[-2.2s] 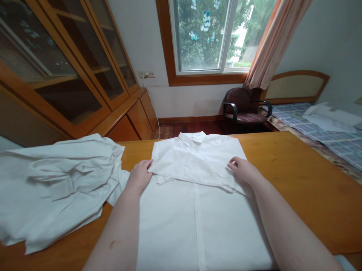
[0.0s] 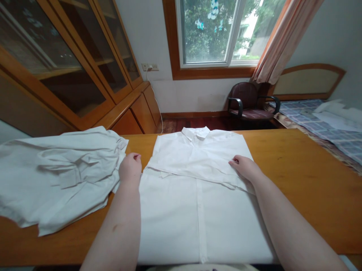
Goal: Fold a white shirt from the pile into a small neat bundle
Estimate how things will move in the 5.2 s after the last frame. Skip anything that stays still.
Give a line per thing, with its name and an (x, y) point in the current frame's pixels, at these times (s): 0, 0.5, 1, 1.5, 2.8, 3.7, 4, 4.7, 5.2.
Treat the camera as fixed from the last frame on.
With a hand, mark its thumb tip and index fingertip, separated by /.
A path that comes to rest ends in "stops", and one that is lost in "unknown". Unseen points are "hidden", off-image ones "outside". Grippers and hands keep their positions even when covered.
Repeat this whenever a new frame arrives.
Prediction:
left hand: (140, 155)/(140, 155) (149, 165)/(148, 163) (132, 163)/(132, 158) (137, 162)/(138, 164) (149, 163)/(148, 164) (146, 156)/(147, 151) (149, 157)/(150, 157) (149, 157)/(149, 159) (154, 149)/(153, 149)
right hand: (230, 162)/(233, 164) (232, 161)/(235, 166) (232, 164)/(235, 169) (232, 164)/(234, 169) (232, 161)/(235, 167) (238, 155)/(240, 163) (257, 148)/(251, 158) (237, 158)/(241, 162) (236, 158)/(239, 163)

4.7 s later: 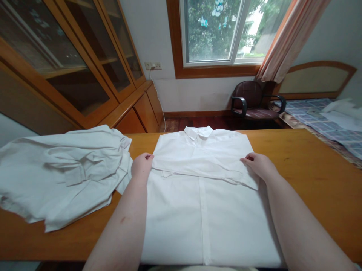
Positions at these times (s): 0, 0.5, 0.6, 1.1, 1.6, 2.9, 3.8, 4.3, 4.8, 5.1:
left hand: (152, 156)/(152, 158) (158, 148)/(156, 148) (163, 145)/(160, 144) (162, 143)/(160, 144) (154, 140)/(154, 141) (166, 143)/(160, 138) (154, 144)/(156, 143) (153, 143)/(155, 142) (153, 155)/(151, 156) (152, 157)/(152, 153)

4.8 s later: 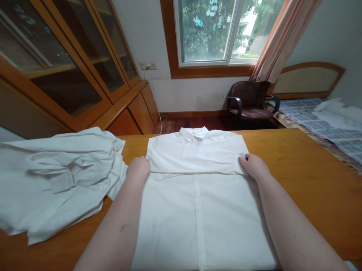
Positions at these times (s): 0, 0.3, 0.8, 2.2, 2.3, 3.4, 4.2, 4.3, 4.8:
left hand: (147, 158)/(146, 159) (145, 159)/(146, 156) (142, 159)/(144, 156) (144, 170)/(141, 170) (144, 169)/(141, 168) (148, 159)/(148, 153) (147, 156)/(145, 151) (146, 155)/(146, 150) (147, 162)/(147, 148)

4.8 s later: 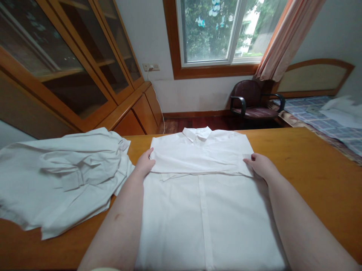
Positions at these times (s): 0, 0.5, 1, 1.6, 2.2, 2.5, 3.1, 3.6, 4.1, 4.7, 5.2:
left hand: (152, 161)/(152, 148) (146, 155)/(145, 154) (148, 160)/(148, 161) (148, 167)/(146, 170) (158, 159)/(159, 154) (173, 164)/(166, 152) (165, 158)/(156, 150) (168, 160)/(165, 150) unknown
right hand: (245, 159)/(249, 162) (244, 159)/(249, 163) (244, 159)/(249, 162) (244, 159)/(249, 162) (244, 157)/(248, 162) (240, 163)/(249, 164) (246, 163)/(250, 158) (238, 175)/(239, 170) (238, 177)/(237, 177) (224, 167)/(225, 155) (223, 168)/(225, 154)

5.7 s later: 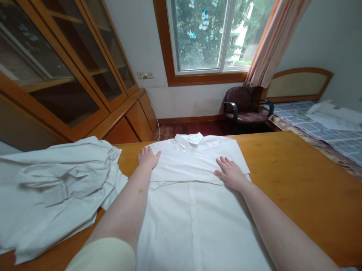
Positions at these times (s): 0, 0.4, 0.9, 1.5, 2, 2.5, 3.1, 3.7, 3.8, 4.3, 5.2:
white collared shirt: (193, 199) (193, 198) (194, 198) (194, 196) (194, 194) (194, 194) (194, 196) (197, 198) (198, 199) (197, 204) (198, 207)
left hand: (159, 151)/(147, 146) (159, 150)/(148, 146) (160, 151)/(149, 147) (149, 149)/(145, 146) (148, 149)/(143, 143) (150, 146)/(148, 140) (149, 162)/(150, 152) (164, 167)/(164, 156) (165, 165)/(165, 157) (144, 161)/(146, 159) (145, 164)/(145, 168)
right hand: (216, 170)/(217, 160) (221, 166)/(225, 156) (225, 145)/(228, 151) (231, 142)/(234, 140) (230, 143)/(232, 140) (230, 142)/(231, 141) (242, 158)/(241, 154) (227, 161)/(223, 157) (229, 158)/(226, 156) (244, 153)/(243, 153) (245, 158)/(243, 162)

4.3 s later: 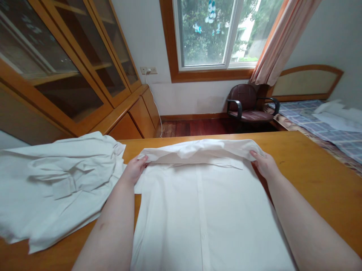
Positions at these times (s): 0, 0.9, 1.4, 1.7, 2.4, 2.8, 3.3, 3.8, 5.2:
white collared shirt: (201, 202) (202, 204) (203, 206) (203, 205) (203, 205) (203, 207) (203, 207) (204, 207) (202, 191)
left hand: (149, 157)/(151, 155) (149, 160)/(149, 164) (153, 169)/(150, 173) unknown
right hand: (250, 153)/(249, 152) (250, 157)/(249, 161) (249, 160)/(249, 165) (249, 156)/(250, 162) (251, 155)/(250, 159) (255, 158)/(253, 159) (254, 159)/(255, 158) (233, 163)/(238, 158) (214, 167)/(214, 155)

